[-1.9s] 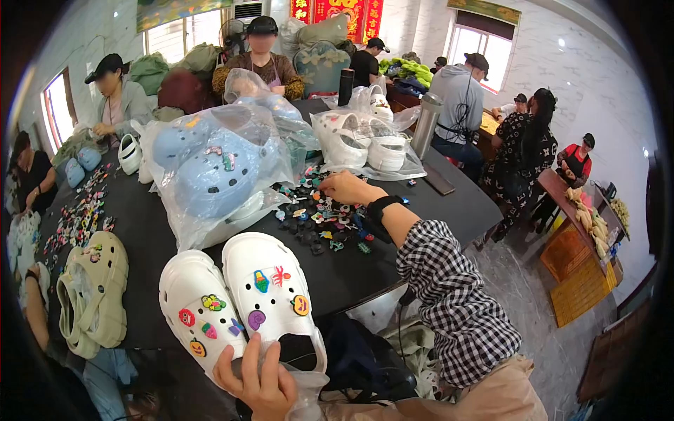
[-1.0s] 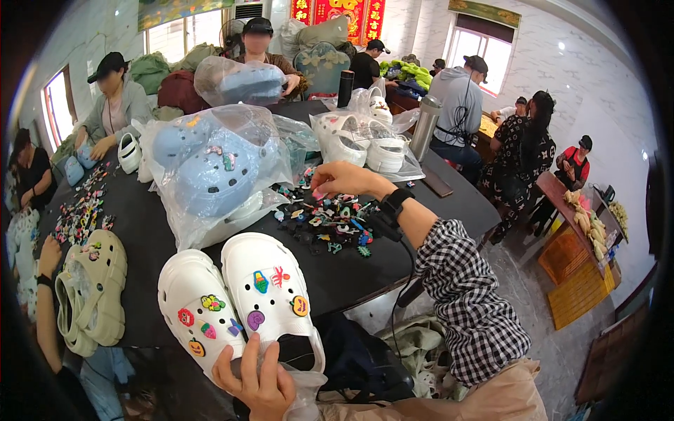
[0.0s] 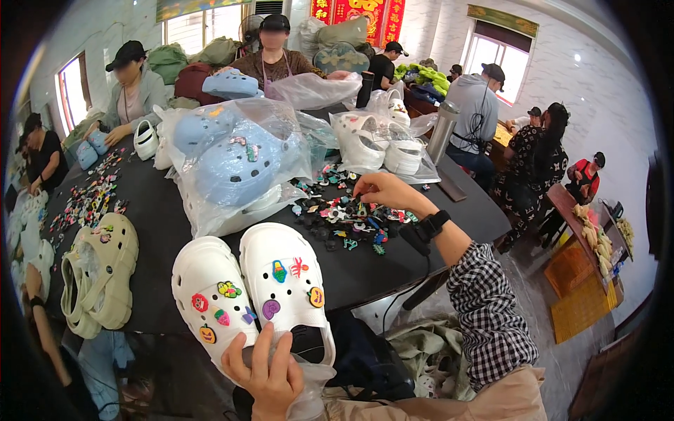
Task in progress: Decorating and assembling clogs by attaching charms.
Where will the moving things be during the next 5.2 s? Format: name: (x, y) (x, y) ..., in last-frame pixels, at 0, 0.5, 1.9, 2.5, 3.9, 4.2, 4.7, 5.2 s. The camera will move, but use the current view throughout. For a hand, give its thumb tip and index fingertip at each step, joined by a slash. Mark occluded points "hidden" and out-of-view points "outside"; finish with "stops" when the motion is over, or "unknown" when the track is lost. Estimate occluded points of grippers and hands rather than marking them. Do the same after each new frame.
crumpled plastic bag stuffing: (313, 385) (313, 385) (286, 383) (297, 381) (301, 389) stops
small dark charm: hidden hidden (326, 206) (294, 257) (293, 270) (293, 275) (287, 278) (328, 238)
left hand: (284, 360)/(284, 342) (285, 360)/(285, 341) (264, 343)/(268, 319) (275, 346)/(279, 323) (302, 345)/(312, 325) (273, 337)/(273, 290) (237, 318)/(263, 272) (238, 323)/(260, 275)
right hand: (363, 201)/(357, 195) (359, 194)/(359, 203) (334, 217)/(331, 215) (306, 261)/(300, 251) (305, 274)/(305, 265) (305, 278)/(306, 270) (298, 283)/(299, 275) (333, 239)/(333, 232)

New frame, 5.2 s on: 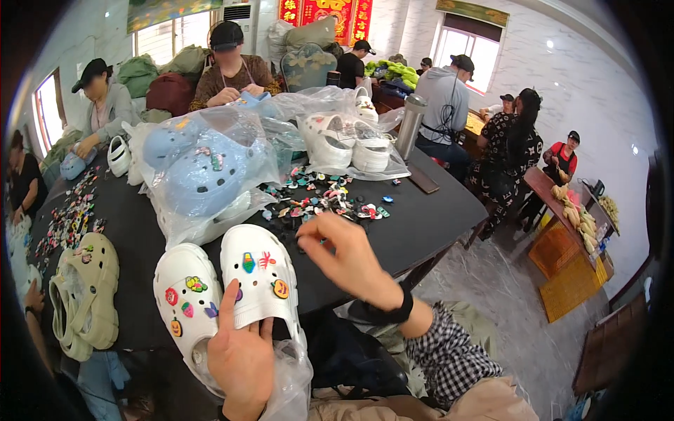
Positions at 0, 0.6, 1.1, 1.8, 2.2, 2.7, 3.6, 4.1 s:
white clog with purple charm: (261, 292) (264, 289) (264, 290) (257, 295) (256, 299) (255, 301) (267, 301) (267, 305)
small green charm: hidden hidden (340, 199) (261, 282) (266, 288) stops
left hand: (217, 330)/(236, 282) (224, 334)/(236, 281) (228, 335)/(237, 282) (240, 336)/(243, 282) (244, 338)/(248, 283) (253, 342)/(251, 287) (265, 348)/(255, 291) (270, 351)/(257, 293)
right hand: (305, 241)/(304, 234) (337, 216)/(334, 210) (342, 203)/(341, 204) (267, 279)/(265, 274) (273, 284)/(272, 277) (276, 282)/(272, 270) (284, 291)/(227, 242) (283, 288)/(232, 244)

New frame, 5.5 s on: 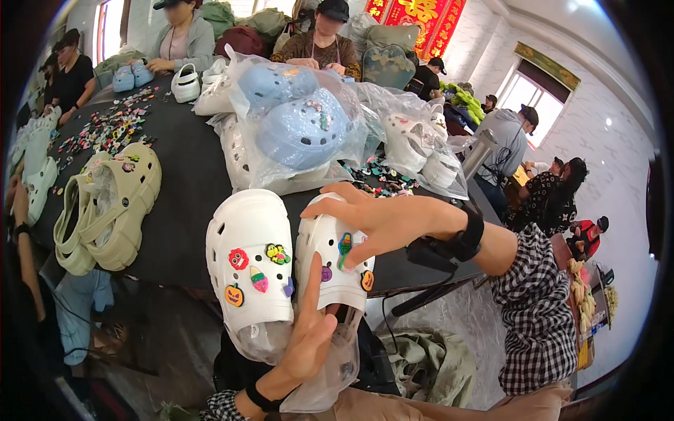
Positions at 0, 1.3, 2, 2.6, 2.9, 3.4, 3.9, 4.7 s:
white clog with purple charm: (334, 272) (332, 271) (334, 271) (333, 275) (330, 269) (337, 271) (343, 261) (336, 251)
small green charm: (342, 262) (344, 265) hidden hidden hidden (355, 258) stops
left hand: (338, 318)/(318, 254) (330, 322)/(323, 256) (336, 317)/(323, 258) (337, 327)/(327, 265) (338, 322)/(327, 261) (338, 310)/(326, 257) (352, 298)/(363, 274) (368, 297)/(370, 255)
right hand: (351, 265)/(310, 214) (357, 270)/(314, 217) (348, 270)/(316, 218) (350, 268)/(319, 225) (352, 261)/(317, 218) (347, 233)/(321, 208) (385, 284)/(382, 246) (316, 339)/(324, 304)

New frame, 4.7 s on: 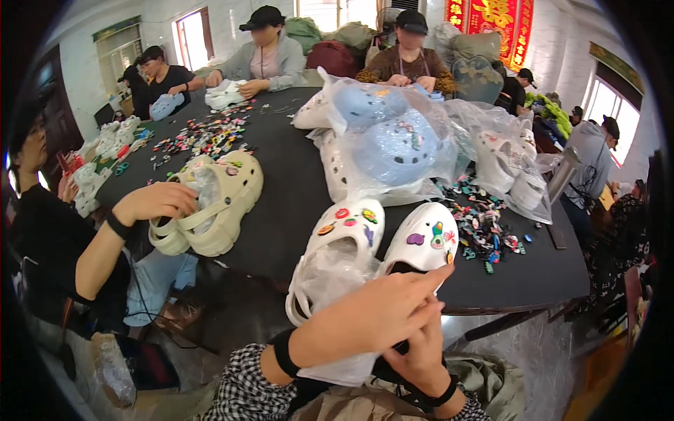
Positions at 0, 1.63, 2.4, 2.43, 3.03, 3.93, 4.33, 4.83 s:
white clog with strawberry charm: (339, 256) (210, 227) (186, 215) (184, 216) (186, 185) (192, 192) stops
white clog with purple charm: (417, 263) (268, 245) (235, 206) (235, 206) (229, 191) (233, 184) stops
crumpled plastic bag stuffing: (332, 295) (166, 291) (196, 257) (194, 258) (173, 200) (165, 201) stops
light blue clog with pink charms: (398, 147) (398, 147) (398, 147) (398, 147) (340, 180) (287, 255) (280, 247) (275, 246)
light blue clog with yellow charm: (369, 105) (369, 105) (369, 105) (369, 105) (384, 124) (328, 212) stops
clear plastic shoe bag: (390, 137) (390, 137) (390, 137) (390, 137) (364, 156) (317, 239) stops
left hand: (436, 309)/(446, 271) (203, 292)/(176, 272) (237, 283)/(211, 263) (237, 277)/(218, 254) (206, 237)/(197, 209) (260, 281)/(239, 254) (250, 266)/(231, 237) (286, 318)/(264, 288)
right hand: (383, 344)/(398, 311) (271, 303)/(277, 239) (383, 130)/(390, 109) (402, 121)/(412, 99) (357, 178)/(367, 162) (423, 272)/(422, 242) (400, 279)/(399, 239) (376, 277)/(362, 252)

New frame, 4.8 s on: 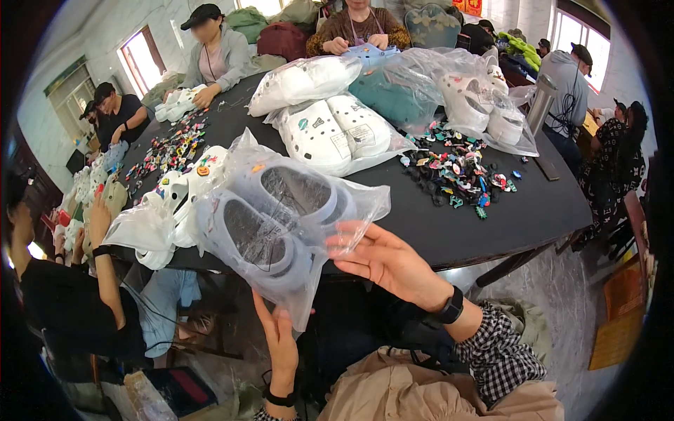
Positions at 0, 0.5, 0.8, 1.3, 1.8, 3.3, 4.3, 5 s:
light blue clog with pink charms: (253, 240) (254, 238) (253, 236) (249, 242) (299, 275) (391, 221) (301, 224) (301, 224)
light blue clog with yellow charm: (297, 195) (300, 195) (296, 194) (299, 195) (341, 211) (440, 185) (398, 218) (398, 218)
clear plastic shoe bag: (286, 221) (287, 222) (283, 223) (284, 222) (313, 243) (185, 275) (393, 335) (517, 317)
left hand: (284, 309)/(255, 284) (285, 312)/(252, 285) (293, 315)/(261, 285) (297, 322)/(258, 287) (232, 305)/(225, 288) (118, 305)/(96, 294) (415, 397)/(427, 376) unknown
right hand: (359, 249)/(339, 225) (354, 273)/(325, 262) (346, 284)/(314, 264) (320, 280)/(289, 252) (383, 289)/(386, 258) (469, 222)/(486, 220) (441, 349)/(419, 319) (543, 335)/(544, 323)

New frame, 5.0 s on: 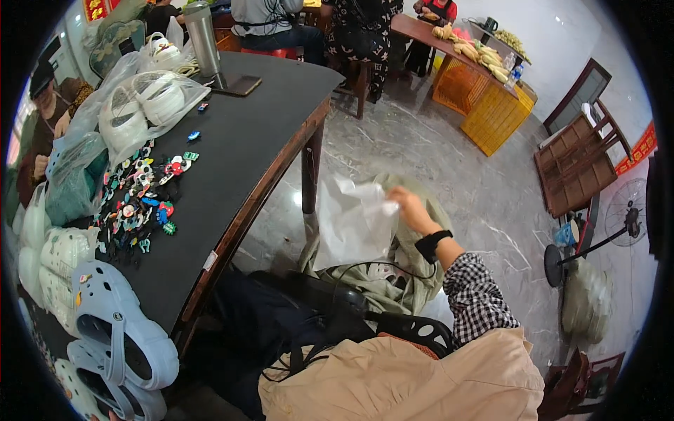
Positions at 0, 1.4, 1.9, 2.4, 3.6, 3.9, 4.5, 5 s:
light blue clog with pink charms: (114, 384) (114, 384) (114, 384) (114, 374) (126, 360) (128, 359) (113, 359) (114, 360)
clear plastic shoe bag: (353, 221) (120, 391) (93, 376) hidden (109, 392) (108, 394) (91, 354) (91, 385)
right hand: (399, 205)/(389, 196) (131, 395)/(95, 361) (187, 401)/(120, 385) unknown

